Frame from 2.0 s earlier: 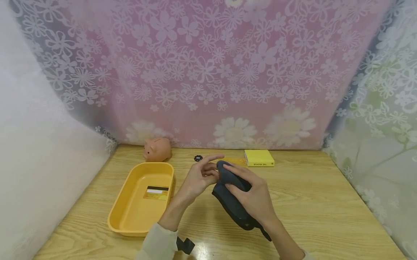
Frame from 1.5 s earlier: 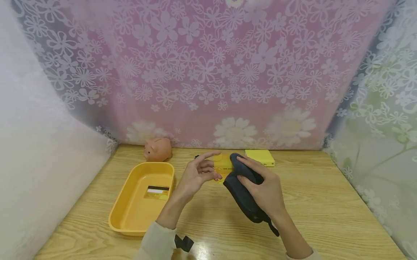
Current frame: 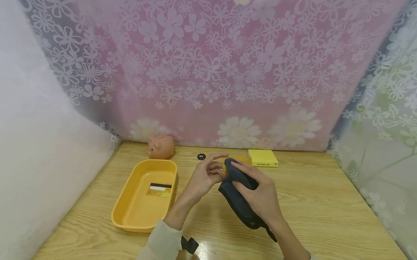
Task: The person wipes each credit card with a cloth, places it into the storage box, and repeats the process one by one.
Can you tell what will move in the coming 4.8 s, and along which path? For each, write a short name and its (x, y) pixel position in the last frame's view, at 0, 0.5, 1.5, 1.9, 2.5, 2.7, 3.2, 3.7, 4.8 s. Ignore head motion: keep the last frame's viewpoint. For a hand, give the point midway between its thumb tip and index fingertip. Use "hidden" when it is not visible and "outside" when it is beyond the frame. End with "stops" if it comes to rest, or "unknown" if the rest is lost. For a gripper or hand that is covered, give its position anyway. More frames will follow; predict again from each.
dark gray cloth pouch: (240, 196) (254, 190) (263, 185) (263, 185) (262, 185) (262, 186) (262, 185) (259, 186) (241, 196)
yellow credit card: (235, 160) (231, 160) (225, 160) (221, 161) (220, 166) (224, 163) (224, 156) (228, 155) (242, 161)
left hand: (230, 164) (227, 161) (219, 156) (218, 160) (216, 159) (217, 158) (217, 155) (221, 156) (233, 163)
right hand: (237, 173) (250, 165) (262, 160) (262, 160) (261, 160) (261, 160) (260, 160) (258, 162) (237, 173)

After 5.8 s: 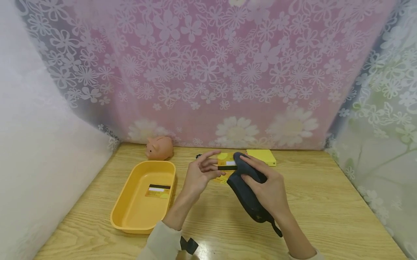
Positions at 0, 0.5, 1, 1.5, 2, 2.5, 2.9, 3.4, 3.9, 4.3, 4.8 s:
dark gray cloth pouch: (250, 189) (261, 184) (238, 195) (242, 193) (255, 186) (251, 187) (239, 194) (241, 193) (255, 187) (262, 185) (272, 189)
yellow credit card: (229, 161) (228, 159) (233, 160) (229, 162) (229, 159) (228, 159) (234, 160) (232, 162) (228, 160) (224, 159) (198, 162)
left hand: (225, 161) (221, 159) (227, 162) (227, 163) (223, 160) (221, 159) (228, 163) (228, 163) (222, 159) (217, 158) (192, 162)
right hand: (246, 166) (258, 159) (234, 172) (238, 171) (254, 162) (248, 164) (235, 172) (238, 171) (253, 162) (261, 159) (271, 164)

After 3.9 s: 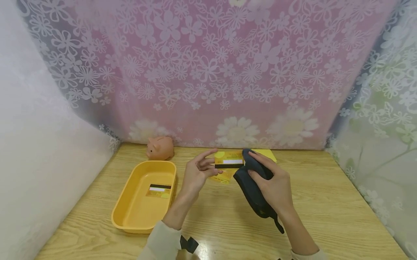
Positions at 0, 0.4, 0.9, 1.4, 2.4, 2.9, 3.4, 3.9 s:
dark gray cloth pouch: (255, 186) (262, 184) (272, 188) (290, 199) (294, 203) stops
yellow credit card: (229, 160) (224, 159) (199, 162) (176, 162) (156, 186) (158, 190) stops
left hand: (222, 159) (217, 158) (193, 161) (170, 162) (151, 182) (155, 186) (156, 184) (163, 173)
right hand: (253, 161) (261, 159) (271, 164) (286, 173) (290, 177) stops

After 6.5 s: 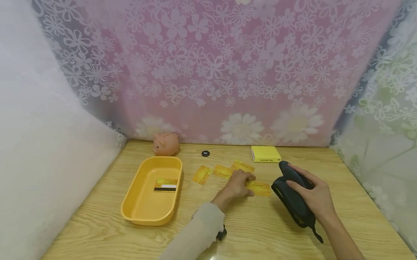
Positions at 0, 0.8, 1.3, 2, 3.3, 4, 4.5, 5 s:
dark gray cloth pouch: (294, 196) (291, 197) (287, 200) (259, 199) (257, 189) (261, 184) (245, 190) (249, 187)
yellow credit card: (259, 188) (257, 190) (251, 176) (239, 169) (235, 164) (238, 161) (245, 158) (236, 158)
left hand: (258, 187) (259, 186) (250, 171) (238, 167) (232, 162) (235, 161) stops
right hand: (292, 172) (290, 172) (286, 174) (256, 175) (255, 165) (259, 162) (241, 167) (245, 165)

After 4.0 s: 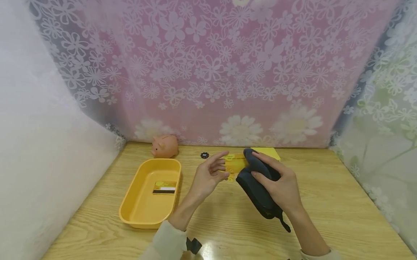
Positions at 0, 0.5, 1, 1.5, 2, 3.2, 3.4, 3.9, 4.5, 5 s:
dark gray cloth pouch: (259, 186) (243, 192) (248, 189) (261, 182) (260, 182) (252, 187) (257, 184) (263, 182) stops
yellow credit card: (237, 163) (244, 160) (235, 160) (236, 161) (235, 159) (233, 162) (235, 161) (231, 161) (227, 160) (227, 162)
left hand: (234, 162) (235, 162) (235, 162) (231, 160) (229, 159) (231, 161) (231, 161) (224, 158) (222, 159) (222, 161)
right hand: (257, 163) (240, 169) (244, 167) (259, 159) (259, 159) (249, 165) (255, 161) (263, 157) stops

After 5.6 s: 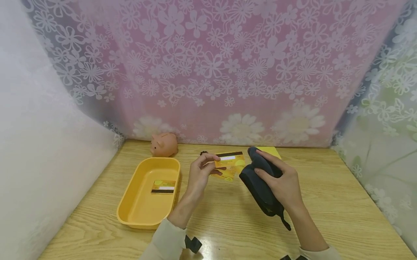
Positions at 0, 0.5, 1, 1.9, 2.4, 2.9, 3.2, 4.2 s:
dark gray cloth pouch: (261, 184) (260, 185) (247, 192) (247, 192) (259, 186) (263, 184) (247, 191) (257, 188)
left hand: (223, 161) (225, 158) (230, 160) (235, 162) (230, 159) stops
right hand: (261, 160) (259, 160) (244, 169) (243, 169) (258, 161) (263, 159) (245, 168) (254, 163)

